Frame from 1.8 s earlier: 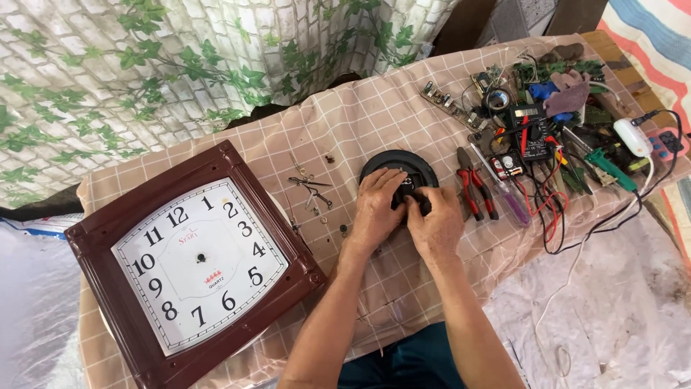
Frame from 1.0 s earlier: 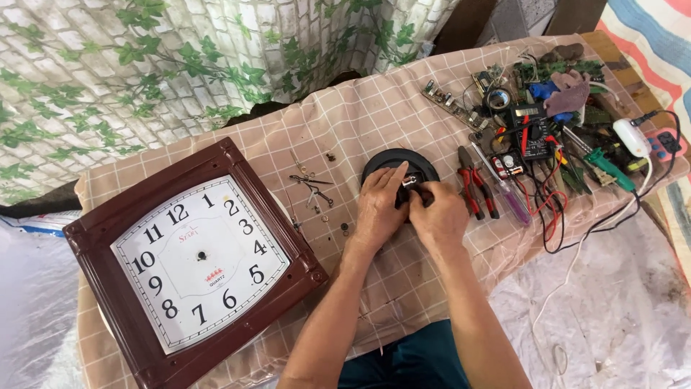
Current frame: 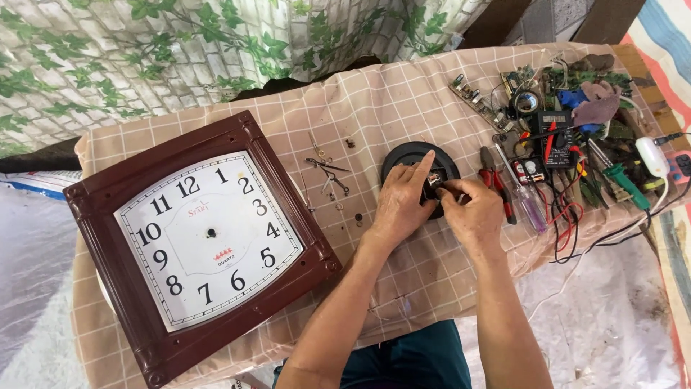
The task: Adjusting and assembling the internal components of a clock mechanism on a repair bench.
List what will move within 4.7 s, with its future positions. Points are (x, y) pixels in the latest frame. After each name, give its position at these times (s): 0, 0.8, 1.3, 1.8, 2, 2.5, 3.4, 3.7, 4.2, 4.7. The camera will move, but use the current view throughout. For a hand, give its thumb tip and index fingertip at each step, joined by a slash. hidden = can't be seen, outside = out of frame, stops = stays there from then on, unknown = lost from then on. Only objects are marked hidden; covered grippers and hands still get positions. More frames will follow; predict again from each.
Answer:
small copper coil circuit assembly: (434, 179) (450, 176) (439, 177) (437, 178) (438, 179) (437, 179) (435, 181) (438, 178) stops
left hand: (431, 200)/(431, 155) (431, 202)/(430, 152) (431, 201)/(430, 154) (432, 204)/(431, 155) (432, 204)/(432, 156) (432, 203)/(434, 158) (431, 204)/(434, 172) (434, 202)/(436, 167) stops

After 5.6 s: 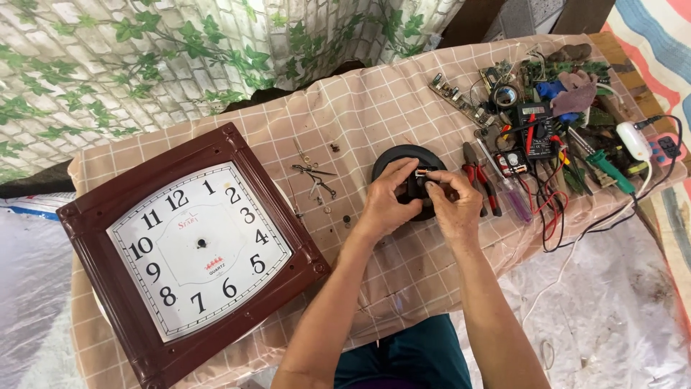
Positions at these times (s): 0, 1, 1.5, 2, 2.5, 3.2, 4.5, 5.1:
black square clock movement housing: (417, 184) (418, 184) (416, 182) (417, 183) (416, 182) (416, 182) (400, 172) (408, 177)
small copper coil circuit assembly: (422, 173) (417, 175) (417, 175) (419, 175) (417, 175) (434, 174) (431, 184) (416, 199)
left hand: (419, 199)/(415, 160) (410, 180)/(411, 166) (409, 180)/(410, 166) (407, 177)/(413, 167) (406, 179)/(410, 164) (407, 183)/(410, 165) (390, 176)/(384, 156) (397, 178)/(392, 157)
right hand: (427, 183)/(429, 172) (415, 196)/(430, 181) (423, 200)/(418, 191) (422, 189)/(428, 174) (416, 194)/(422, 170) (435, 188)/(441, 167) (435, 196)/(440, 180) (422, 211)/(429, 197)

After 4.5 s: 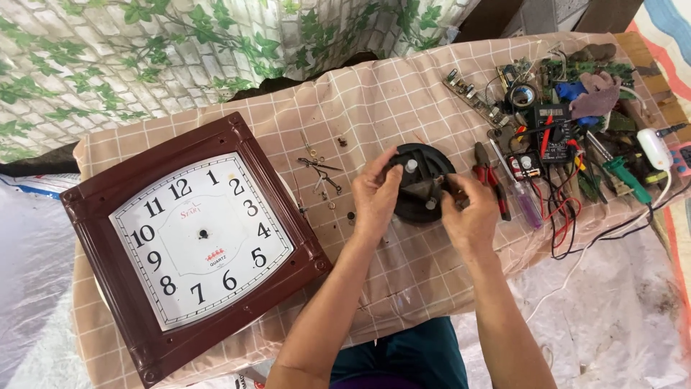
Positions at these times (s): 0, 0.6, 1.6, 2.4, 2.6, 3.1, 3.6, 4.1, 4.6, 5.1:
black square clock movement housing: (409, 169) (417, 174) (424, 181) (434, 180) (433, 180) (424, 176) (408, 167) (410, 167) (424, 176) (432, 181)
small copper coil circuit assembly: (441, 182) (424, 196) hidden hidden hidden hidden (428, 198) (428, 197) (457, 175) (450, 169)
left hand: (398, 172)/(394, 151) (406, 174)/(402, 153) (421, 179)/(420, 155) (425, 178)/(427, 159) (419, 174)/(427, 158) (413, 169)/(423, 155) (389, 158)/(400, 147) (390, 162)/(405, 145) (407, 169)/(421, 152) (418, 177)/(427, 156)
right hand: (444, 195)/(450, 178) (430, 210)/(438, 195) (436, 183)/(436, 177) (435, 177)/(444, 167) (438, 179)/(442, 172) (438, 173)/(435, 168) (439, 198)/(444, 184) (432, 204)/(437, 187) (459, 182)/(460, 167) (451, 176)/(453, 161)

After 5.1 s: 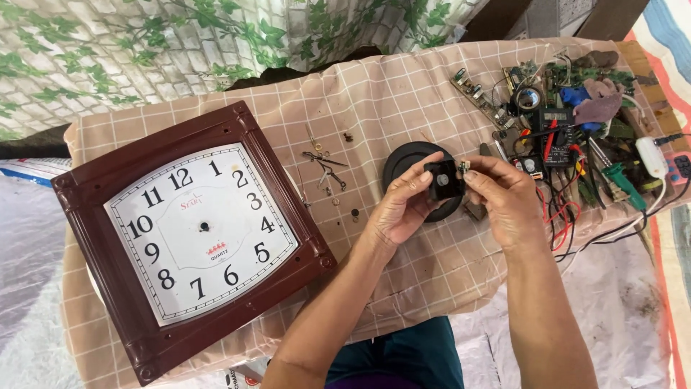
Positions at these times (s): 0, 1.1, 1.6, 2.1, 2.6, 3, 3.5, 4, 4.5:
small copper coil circuit assembly: (463, 168) (448, 172) (444, 173) (445, 174) (446, 175) (447, 175) (444, 175) stops
left hand: (430, 174)/(440, 153) (434, 182)/(438, 159) (432, 177)/(438, 156) (432, 177)/(440, 157) (434, 177)/(444, 157) (431, 174)/(444, 158) (430, 173)/(446, 158) (447, 193)/(446, 164) (443, 192)/(438, 163)
right hand: (463, 175)/(466, 160) (448, 176)/(454, 160) (444, 175)/(451, 161) (451, 174)/(457, 163) (454, 174)/(461, 169) (465, 178)/(464, 174) (451, 194)/(455, 187) (449, 201)/(452, 191) (446, 201)/(452, 187)

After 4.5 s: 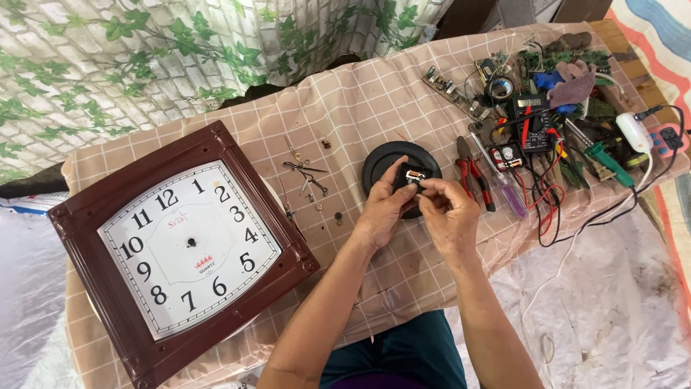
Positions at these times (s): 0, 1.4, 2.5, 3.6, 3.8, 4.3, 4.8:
black square clock movement housing: (413, 180) (419, 194) (417, 195) (415, 196) (416, 197) (415, 194) (412, 193)
small copper coil circuit assembly: (415, 175) (420, 190) (425, 189) (421, 190) (422, 190) (419, 185) (416, 183)
left hand: (416, 188)/(410, 160) (412, 195)/(414, 164) (421, 205)/(420, 165) (413, 195)/(418, 167) (413, 193)/(419, 167) (407, 185)/(416, 164) (403, 186)/(416, 164)
right hand: (419, 196)/(423, 182) (426, 202)/(418, 174) (428, 199)/(416, 178) (425, 201)/(416, 177) (424, 200)/(415, 177) (421, 193)/(410, 171) (420, 192)/(413, 172)

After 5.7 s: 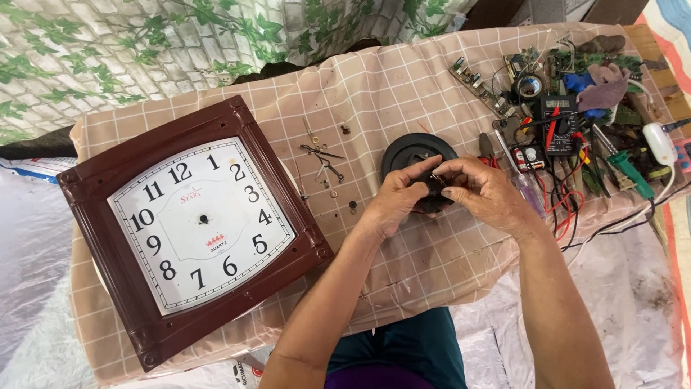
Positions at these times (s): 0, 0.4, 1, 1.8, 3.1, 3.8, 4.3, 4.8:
small copper coil circuit assembly: (437, 178) (438, 177) (439, 178) (441, 178) (439, 178) (438, 178) (441, 173) (452, 170)
right hand: (439, 193)/(432, 170) (441, 188)/(434, 166) (440, 190)/(434, 166) (442, 190)/(434, 172) (442, 188)/(435, 172) (441, 189)/(435, 172) (452, 183)/(441, 169) (466, 182)/(454, 165)

